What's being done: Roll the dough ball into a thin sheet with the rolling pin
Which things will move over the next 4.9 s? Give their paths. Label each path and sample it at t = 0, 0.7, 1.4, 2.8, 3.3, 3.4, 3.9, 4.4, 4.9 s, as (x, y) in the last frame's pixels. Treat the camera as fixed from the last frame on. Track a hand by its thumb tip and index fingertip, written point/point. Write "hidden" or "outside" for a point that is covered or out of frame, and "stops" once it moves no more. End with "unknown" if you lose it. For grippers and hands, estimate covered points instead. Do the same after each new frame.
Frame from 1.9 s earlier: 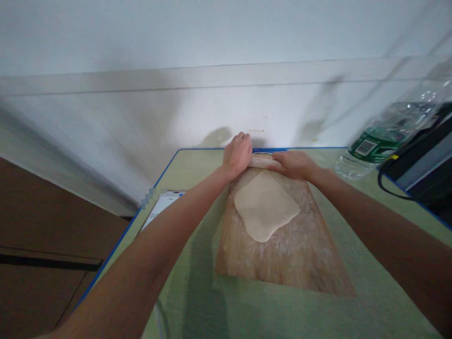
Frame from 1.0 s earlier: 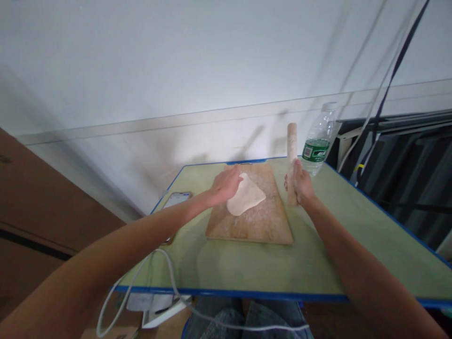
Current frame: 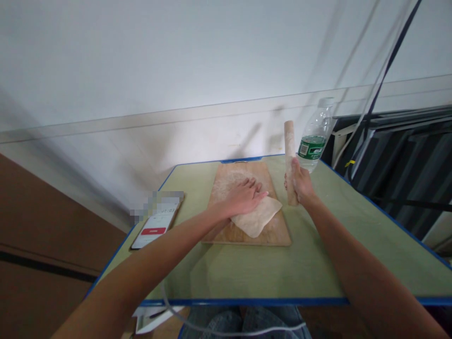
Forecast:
wooden rolling pin: (290, 163) (283, 164) (263, 165) (247, 187) (248, 184) (248, 183) (249, 178) (249, 178) (246, 184)
flattened dough sheet: (254, 210) (251, 211) (246, 202) (239, 200) stops
left hand: (266, 194)/(263, 187) (235, 198)/(238, 191) (235, 183)/(230, 178) (234, 174)/(233, 178) (233, 166)/(233, 171) (232, 165)/(231, 172) (231, 158)/(231, 167) (231, 161)/(231, 169) (233, 177)/(230, 181)
right hand: (294, 156)/(288, 174) (285, 159)/(286, 177) (266, 173)/(275, 183) (245, 178)/(246, 173) (248, 166)/(249, 163) (248, 164)/(250, 162) (248, 156)/(254, 160) (250, 156)/(256, 160) (256, 176)/(260, 183)

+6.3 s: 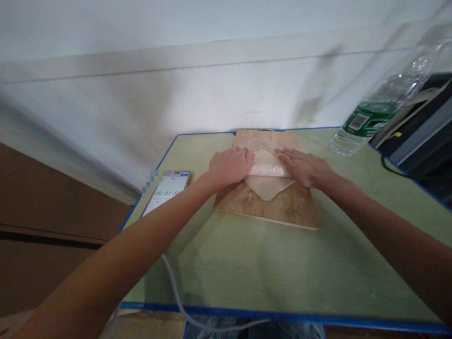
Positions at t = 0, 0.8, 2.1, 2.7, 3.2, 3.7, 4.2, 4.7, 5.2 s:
wooden rolling pin: (268, 170) (270, 159) (268, 155) (267, 150) (267, 146) (268, 149) (271, 160) (300, 130) (300, 131)
left hand: (253, 154)/(246, 159) (249, 131)/(244, 139) (254, 138)/(251, 142) (247, 131)/(248, 132) (253, 118)/(249, 126) (255, 127)/(248, 136) (240, 143)/(242, 146) (239, 155)/(239, 162) (253, 152)/(246, 148)
right hand: (280, 157)/(274, 152) (279, 132)/(281, 138) (276, 141)/(273, 141) (278, 126)/(278, 125) unknown

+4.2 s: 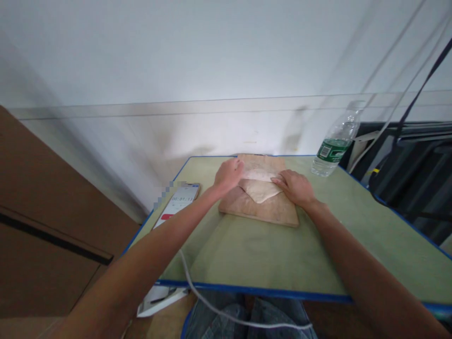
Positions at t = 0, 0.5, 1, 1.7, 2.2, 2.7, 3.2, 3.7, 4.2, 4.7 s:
wooden rolling pin: (264, 177) (285, 155) (285, 156) (306, 142) (294, 154) (293, 151) (295, 150) (267, 168) (266, 179) (265, 175)
flattened dough sheet: (260, 186) (260, 184) (260, 183) (257, 173) (252, 187) (248, 187) (251, 181) (260, 188) stops
left hand: (240, 163)/(242, 166) (240, 173)/(239, 178) (251, 170)/(245, 168) (260, 148)/(261, 136) (263, 174)/(261, 178) (249, 172)/(247, 167) (256, 161)/(254, 159) (233, 140)/(237, 144) (254, 167)/(248, 174) unknown
right hand: (273, 180)/(278, 181) (294, 168)/(300, 170) (293, 167)/(297, 171) (312, 160)/(311, 164) (302, 166)/(304, 171) (301, 166)/(304, 169) (303, 165)/(305, 169) (284, 176)/(287, 177) (275, 179)/(281, 177) (277, 166)/(277, 167)

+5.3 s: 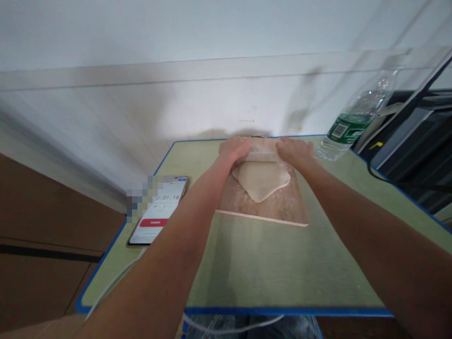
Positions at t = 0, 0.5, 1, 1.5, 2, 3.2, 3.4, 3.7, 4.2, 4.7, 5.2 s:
wooden rolling pin: (263, 157) (262, 152) (260, 149) (260, 153) (261, 153) (265, 163) (266, 166) (265, 168) (262, 163) (260, 159) (261, 157)
left hand: (247, 139)/(241, 145) (242, 127)/(240, 135) (243, 124)/(240, 130) (247, 132)/(241, 141) unknown
right hand: (280, 144)/(280, 147) (277, 134)/(280, 140) (274, 133)/(278, 136) (276, 143)/(277, 139) (278, 149)/(276, 149) (285, 160)/(283, 166) (288, 164)/(287, 169) (287, 162)/(286, 165) (279, 156)/(276, 157) (276, 152)/(273, 147) (277, 147)/(276, 145)

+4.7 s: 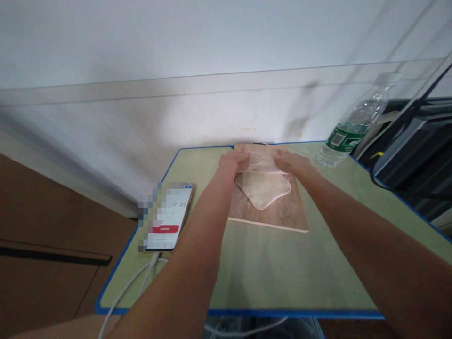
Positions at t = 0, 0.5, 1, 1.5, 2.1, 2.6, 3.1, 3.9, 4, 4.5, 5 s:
wooden rolling pin: (262, 166) (263, 164) (262, 162) (262, 157) (262, 156) (260, 160) (261, 163) (264, 173) (264, 173) (263, 168) (262, 161)
left hand: (246, 153)/(244, 152) (244, 144)/(243, 149) (244, 136)/(242, 142) (244, 125)/(240, 131) (245, 122)/(243, 127) (242, 136)/(239, 143) (246, 152)/(239, 157) (246, 166)/(238, 167) (245, 166)/(238, 166) (242, 159)/(237, 165) (241, 148)/(237, 153)
right hand: (277, 159)/(274, 153) (278, 154)/(278, 151) (280, 145)/(280, 146) (278, 132)/(278, 134) (275, 127)/(277, 130) (276, 143)/(275, 143) (279, 158)/(277, 158) (284, 169)/(283, 171) (284, 169)/(283, 171) (281, 161)/(280, 162) (278, 154)/(277, 154)

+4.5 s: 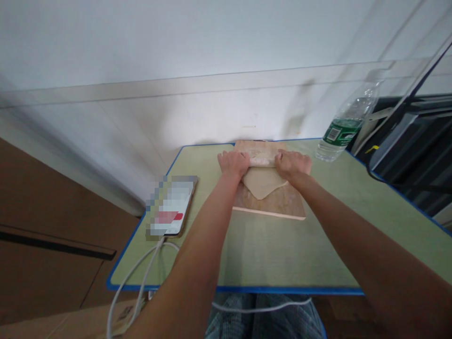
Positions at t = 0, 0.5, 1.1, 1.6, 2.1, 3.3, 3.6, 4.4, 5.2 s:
wooden rolling pin: (263, 162) (262, 156) (261, 154) (262, 150) (259, 152) (295, 138) (297, 139) (311, 135) (301, 138)
flattened dough sheet: (263, 179) (263, 179) (263, 179) (263, 179) (263, 179) hidden hidden (265, 153) (260, 183)
left hand: (243, 153)/(238, 160) (242, 144)/(238, 149) (242, 135)/(239, 141) (241, 129)/(239, 134) (243, 139)/(238, 145) unknown
right hand: (279, 155)/(279, 157) (277, 149)/(276, 150) (275, 141)/(276, 141) (273, 132)/(274, 137) (271, 142)/(271, 147) (301, 155)/(303, 156) (302, 154)/(303, 156) (313, 154)/(311, 155) (305, 155)/(306, 157)

